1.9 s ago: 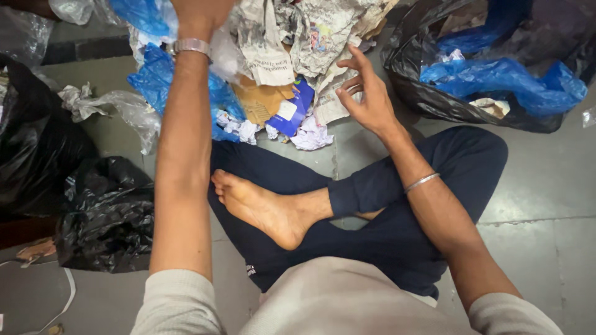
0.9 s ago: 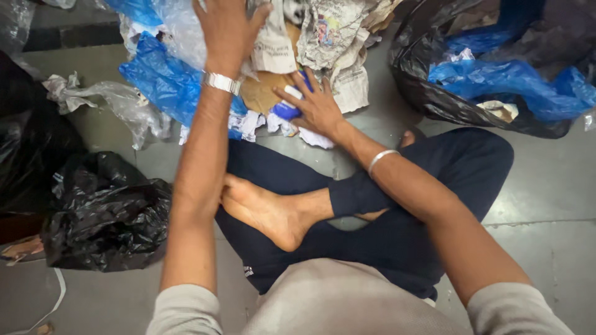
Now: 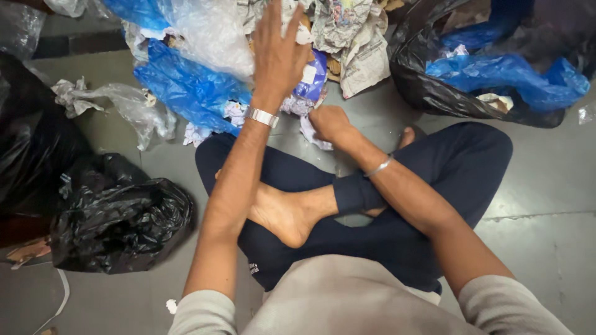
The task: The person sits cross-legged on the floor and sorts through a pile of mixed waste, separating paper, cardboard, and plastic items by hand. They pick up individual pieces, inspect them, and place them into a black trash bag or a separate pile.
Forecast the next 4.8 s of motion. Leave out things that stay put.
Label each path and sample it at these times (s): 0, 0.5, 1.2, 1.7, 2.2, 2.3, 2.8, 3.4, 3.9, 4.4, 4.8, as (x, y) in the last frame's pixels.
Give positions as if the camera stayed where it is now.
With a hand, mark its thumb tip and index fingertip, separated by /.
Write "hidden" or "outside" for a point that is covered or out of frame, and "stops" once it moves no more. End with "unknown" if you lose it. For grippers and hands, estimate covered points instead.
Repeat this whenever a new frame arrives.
blue plastic bag: (508, 76) (508, 76) (509, 33) (359, 62) (350, 48) (351, 50) (337, 49) (290, 8) outside stops
crumpled white paper ball: (454, 52) (454, 52) (454, 52) (454, 52) (454, 52) (454, 52) (454, 52) (454, 52) (454, 52) (449, 53) (505, 10)
left hand: (309, 46)/(300, 6) (333, 63)/(335, 33) (330, 61)/(330, 34) (342, 75)/(335, 60) (308, 57)/(328, 62) (309, 58)/(324, 65) (270, 54)/(283, 60) outside (321, 26)/outside (335, 20)/outside (368, 40)/(356, 0)
right hand: (315, 131)/(317, 121) (333, 80)/(337, 75) (519, 31)/(539, 23) (361, 45)/(364, 38) (339, 74)/(339, 54) (329, 79)/(334, 60) (354, 53)/(371, 26) (355, 50)/(399, 6) (463, 23)/(463, 17) (437, 64)/(458, 38) (488, 18)/(507, 10)

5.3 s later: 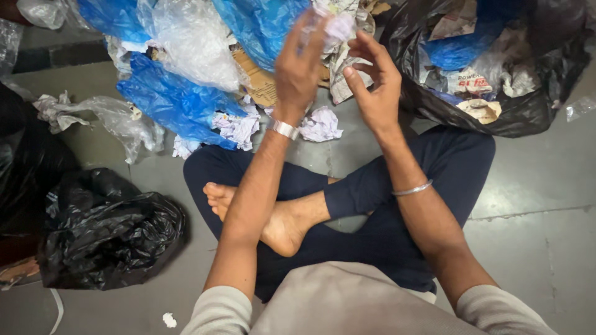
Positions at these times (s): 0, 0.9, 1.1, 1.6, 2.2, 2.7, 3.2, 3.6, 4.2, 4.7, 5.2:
crumpled white paper ball: (335, 23) (277, 15) stops
crumpled aluminium foil: hidden hidden hidden hidden (420, 30) (338, 44) (248, 12) (246, 25) stops
left hand: (320, 41)/(321, 14) (295, 33)/(275, 14) (303, 35)/(285, 17) (309, 41)/(295, 22) (344, 56)/(337, 32) (343, 58)/(329, 14) (258, 29)/(241, 3) (269, 30)/(251, 6) (302, 35)/(286, 7) (303, 37)/(291, 9) (321, 45)/(316, 22)
right hand: (347, 69)/(359, 35) (421, 67)/(435, 36) (406, 83)/(412, 55) (409, 69)/(414, 53) (429, 37)/(443, 19) (362, 62)/(359, 45) (348, 66)/(349, 47) (413, 41)/(411, 36) (414, 72)/(416, 67) (403, 70)/(407, 62) (447, 31)/(470, 12)

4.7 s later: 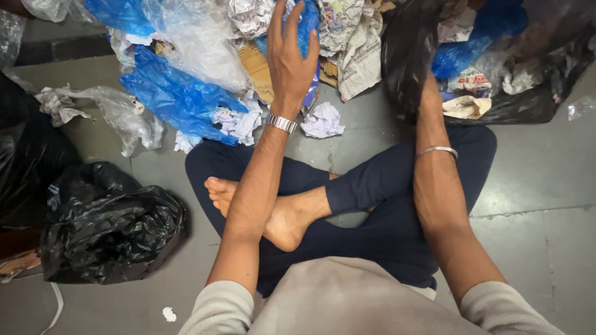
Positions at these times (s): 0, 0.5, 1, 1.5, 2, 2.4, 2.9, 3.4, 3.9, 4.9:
crumpled white paper ball: hidden (481, 16) (329, 59) (301, 46) stops
blue plastic bag: (473, 43) (473, 43) (473, 43) (473, 43) (473, 43) (493, 31) (516, 29) (384, 39) (321, 43) (366, 32)
small newspaper scrap: (456, 26) (456, 26) (456, 26) (456, 26) (460, 26) (461, 27) (559, 10) (403, 37) (398, 38) (370, 42)
left hand: (312, 32)/(300, 4) (329, 40)/(325, 17) (333, 61)/(333, 34) (300, 54)/(301, 50) (310, 30)/(304, 29) (315, 30)/(309, 28) (321, 29)/(316, 28) (363, 74)/(356, 35) (301, 21)/(315, 18) (329, 40)/(325, 23)
right hand: (410, 69)/(414, 61) (458, 29)/(482, 11) (345, 82)/(346, 40) (346, 77)/(346, 48) (485, 31)/(488, 18) (447, 55)/(456, 32) (548, 24)/(571, 9) (407, 64)/(410, 60) (397, 57)/(397, 44) (376, 54)/(378, 49)

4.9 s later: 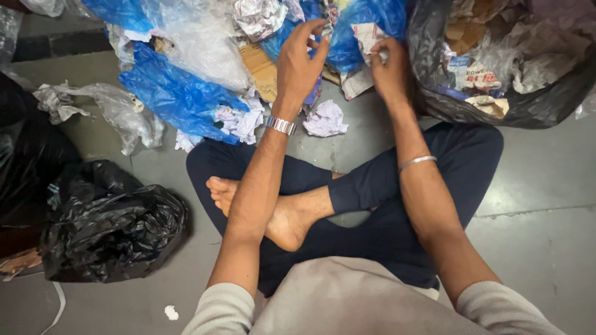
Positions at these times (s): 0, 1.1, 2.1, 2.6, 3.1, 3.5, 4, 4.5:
blue plastic bag: (365, 30) (374, 34) (379, 36) stops
small newspaper scrap: (369, 40) (359, 44) (357, 56) (357, 56) hidden hidden hidden hidden
large crumpled white paper: hidden hidden hidden (492, 24) (385, 43) (352, 23) (344, 100) (344, 100)
left hand: (327, 38)/(323, 21) (329, 39)/(327, 24) (331, 49)/(332, 36) (334, 47)/(334, 35) (338, 50)/(342, 15) (342, 41)/outside (340, 126)/(335, 120) (351, 190)/(343, 191)
right hand: (375, 52)/(377, 47) (342, 73)/(361, 42) (436, 31)/(439, 25) (514, 8)/(516, 9) (407, 79)/(412, 85) (361, 58)/(361, 47) (329, 107)/(326, 97) (306, 229)/(310, 217)

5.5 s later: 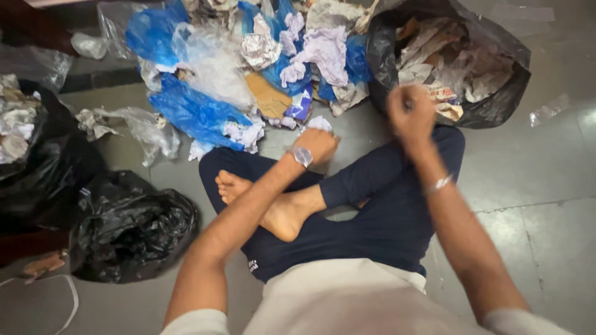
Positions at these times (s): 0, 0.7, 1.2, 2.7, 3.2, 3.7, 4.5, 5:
crumpled newspaper wad: hidden hidden (399, 47) hidden hidden outside stops
large brown cardboard piece: hidden hidden hidden hidden hidden hidden (451, 39) (461, 15)
left hand: (332, 146)/(330, 144) (352, 72)/(349, 69) (348, 76)/(353, 63) unknown
right hand: (393, 95)/(396, 97) (487, 2)/outside (401, 60)/(405, 55) (360, 32)/(361, 23) (359, 28)/(361, 19) (470, 2)/outside (446, 46)/(459, 37) (463, 21)/(474, 23)

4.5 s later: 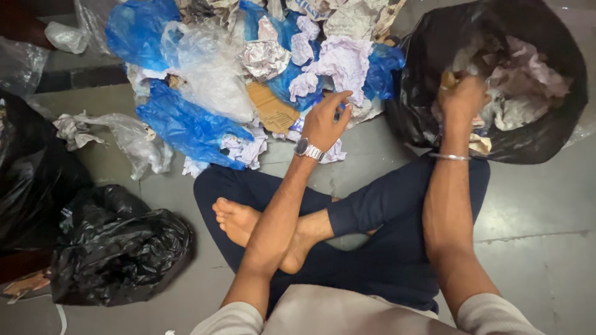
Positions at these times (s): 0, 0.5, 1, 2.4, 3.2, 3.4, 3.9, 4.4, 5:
large brown cardboard piece: (451, 80) (460, 63) (533, 51) hidden hidden hidden hidden hidden hidden
small brown cardboard scrap: hidden hidden hidden (471, 54) (473, 46) (474, 45) (498, 43) (331, 86) (345, 47)
left hand: (350, 108)/(350, 93) (345, 105)/(345, 91) (343, 102)/(343, 89) (344, 100)/(343, 86) (342, 101)/(341, 89) (343, 101)/(342, 89) (342, 96)/(344, 83) (326, 87)/(333, 69) (305, 82)/(301, 69)
right hand: (446, 87)/(458, 78) (463, 68)/(473, 70) (568, 83)/(591, 88) (392, 39)/(394, 36) (439, 72)/(448, 64) (457, 57)/(466, 53) (447, 73)/(491, 57) (343, 105)/(340, 78) (347, 81)/(375, 31)

